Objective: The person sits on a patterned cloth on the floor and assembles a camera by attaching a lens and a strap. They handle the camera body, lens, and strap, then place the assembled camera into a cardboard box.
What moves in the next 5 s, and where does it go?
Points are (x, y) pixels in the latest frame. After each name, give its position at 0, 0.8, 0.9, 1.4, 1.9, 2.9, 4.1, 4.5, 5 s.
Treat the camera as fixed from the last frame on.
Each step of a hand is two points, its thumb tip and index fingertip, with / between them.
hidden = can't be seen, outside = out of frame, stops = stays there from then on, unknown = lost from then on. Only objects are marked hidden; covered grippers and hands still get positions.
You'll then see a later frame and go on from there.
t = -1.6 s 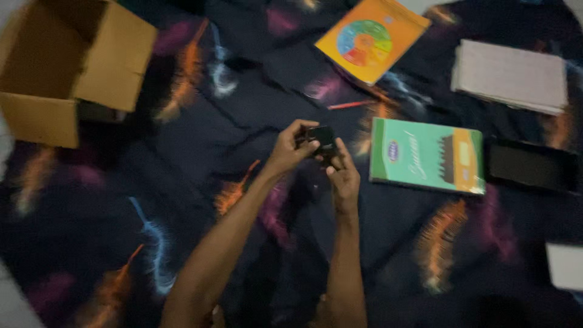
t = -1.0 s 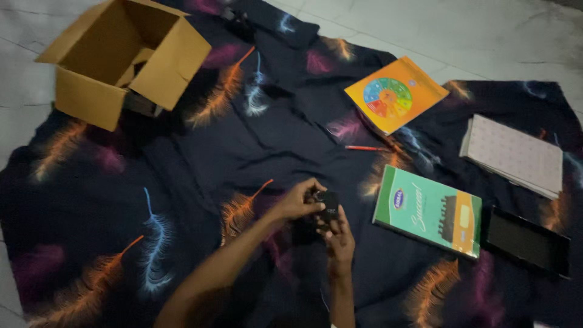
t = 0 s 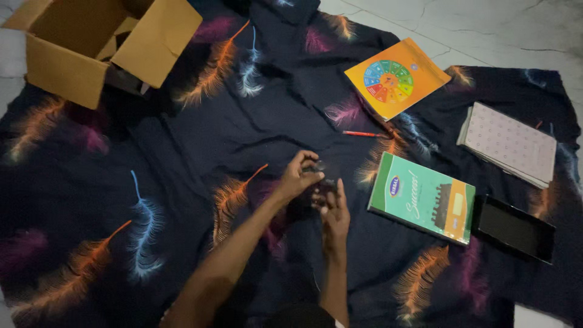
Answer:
small black square camera: (318, 175) (300, 165) (304, 165) (317, 183) (297, 150) (292, 69) (287, 55) (286, 46) (276, 43)
left hand: (321, 176)/(317, 157) (295, 165)/(286, 165) (298, 168)/(289, 169) (311, 183)/(299, 183) (294, 153)/(282, 154) (293, 68)/(283, 56) (284, 54)/(275, 46) (281, 45)/(271, 36) (278, 48)/(267, 29)
right hand: (322, 206)/(337, 181) (303, 199)/(313, 168) (302, 200)/(316, 173) (322, 213)/(329, 186) (306, 186)/(313, 153) (293, 68)/(294, 56) (287, 54)/(287, 45) (286, 47)/(292, 37) (279, 48)/(284, 31)

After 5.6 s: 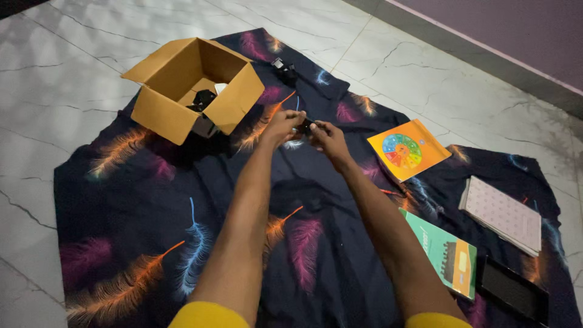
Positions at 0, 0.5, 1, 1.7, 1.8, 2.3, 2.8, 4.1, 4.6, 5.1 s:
small black square camera: (307, 126) (300, 111) (275, 91) (236, 77) (230, 76) (217, 76) hidden hidden hidden hidden
left hand: (304, 114)/(304, 117) (300, 119)/(292, 96) (275, 98)/(268, 85) (232, 88)/(226, 77) (226, 86)/(220, 75) (214, 86)/(209, 75) (218, 87)/(210, 72) (329, 147)/(334, 123) (361, 143)/(363, 135) (375, 143)/(383, 137)
right hand: (313, 126)/(312, 123) (302, 120)/(309, 105) (278, 102)/(285, 90) (240, 86)/(245, 71) (235, 86)/(241, 72) (222, 86)/(226, 70) (219, 85)/(221, 61) (331, 153)/(339, 121) (353, 147)/(359, 126) (364, 151)/(375, 131)

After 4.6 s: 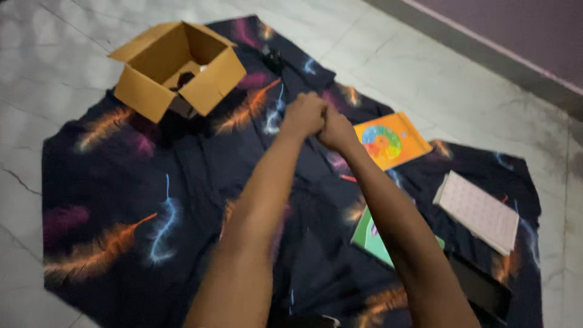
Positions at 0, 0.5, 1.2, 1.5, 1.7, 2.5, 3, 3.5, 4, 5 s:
red pen: (349, 179) (349, 179) (349, 179) (349, 179) (349, 179) (349, 179) (349, 179) hidden hidden (357, 134)
left hand: (319, 117)/(323, 111) (337, 120)/(345, 114) (331, 121)/(334, 115) (330, 124)/(332, 112) (327, 120)/(330, 109) (335, 127)/(348, 103) (344, 139)/(355, 119) (358, 163)/(360, 157) (349, 170)/(352, 167) (352, 142)/(351, 135)
right hand: (313, 122)/(322, 102) (327, 127)/(339, 109) (320, 129)/(328, 111) (326, 125)/(329, 112) (324, 123)/(331, 109) (343, 137)/(353, 108) (363, 145)/(362, 134) (367, 159)/(367, 157) (363, 162)/(359, 155) (359, 138)/(362, 133)

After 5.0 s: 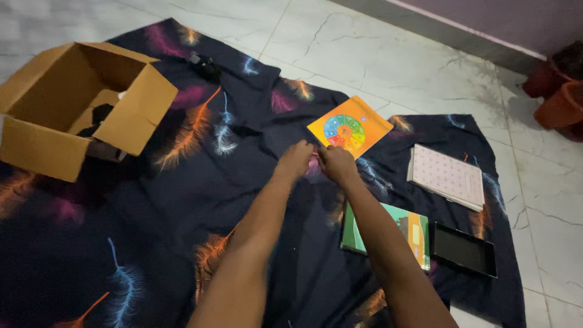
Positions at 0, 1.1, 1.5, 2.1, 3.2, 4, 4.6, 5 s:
red pen: (316, 154) (309, 144) (312, 146) (308, 142) (311, 128) (294, 127) stops
left hand: (312, 162)/(309, 153) (291, 140)/(291, 136) (293, 142)/(294, 139) (291, 139)/(288, 141) (313, 141)/(308, 138) (291, 137)/(291, 129) (290, 135)/(287, 128) (266, 129)/(271, 123)
right hand: (319, 158)/(321, 151) (324, 145)/(324, 140) (324, 151)/(325, 145) (324, 139)/(321, 142) (309, 127)/(307, 121) (328, 107)/(294, 122) (332, 109)/(293, 129) (342, 104)/(299, 115)

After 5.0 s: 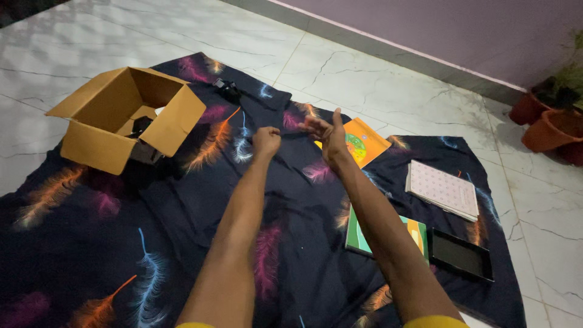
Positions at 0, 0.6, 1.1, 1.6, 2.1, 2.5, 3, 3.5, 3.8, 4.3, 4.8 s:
red pen: (302, 126) (308, 124) (307, 127) (305, 126) (313, 121) (313, 119) (308, 121) (306, 116) (306, 120) (304, 107) (284, 123)
left hand: (277, 132)/(280, 127) (293, 122)/(294, 130) (304, 135)/(299, 136) (290, 117)/(289, 129) (271, 118)/(272, 128) (271, 119)/(273, 129) (270, 118)/(273, 128) (270, 118)/(273, 129) (269, 118)/(272, 129) (260, 108)/(262, 120) (280, 120)/(281, 129)
right hand: (340, 109)/(305, 119) (343, 112)/(306, 121) (334, 114)/(303, 121) (338, 114)/(306, 118) (349, 114)/(314, 116) (349, 115)/(311, 117) (346, 112)/(308, 115) (344, 110)/(304, 113) (344, 109)/(303, 112) (338, 102)/(299, 108) (305, 116)/(281, 120)

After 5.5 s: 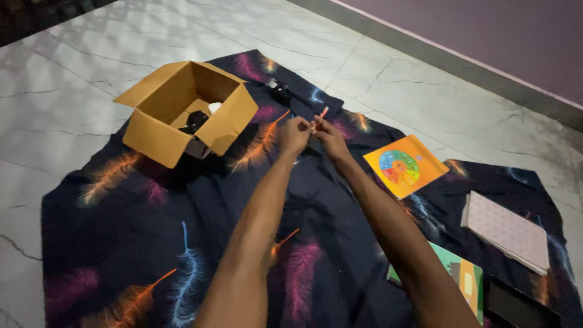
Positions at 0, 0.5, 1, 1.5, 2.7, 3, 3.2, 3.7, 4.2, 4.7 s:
red pen: (320, 118) (278, 110) (242, 107) (207, 104) hidden hidden hidden hidden hidden hidden
left hand: (314, 127)/(309, 129) (271, 123)/(272, 117) (228, 117)/(230, 113) (196, 118)/(197, 116) (200, 116)/(202, 115) (204, 120)/(195, 121) (226, 126)/(216, 109) (271, 147)/(269, 126) (287, 154)/(293, 131) (291, 160)/(290, 129)
right hand: (315, 132)/(315, 116) (281, 139)/(274, 109) (248, 138)/(237, 106) (212, 135)/(201, 105) (198, 139)/(206, 102) (218, 149)/(215, 112) (236, 145)/(235, 112) (274, 160)/(274, 125) (292, 166)/(300, 128) (292, 165)/(302, 131)

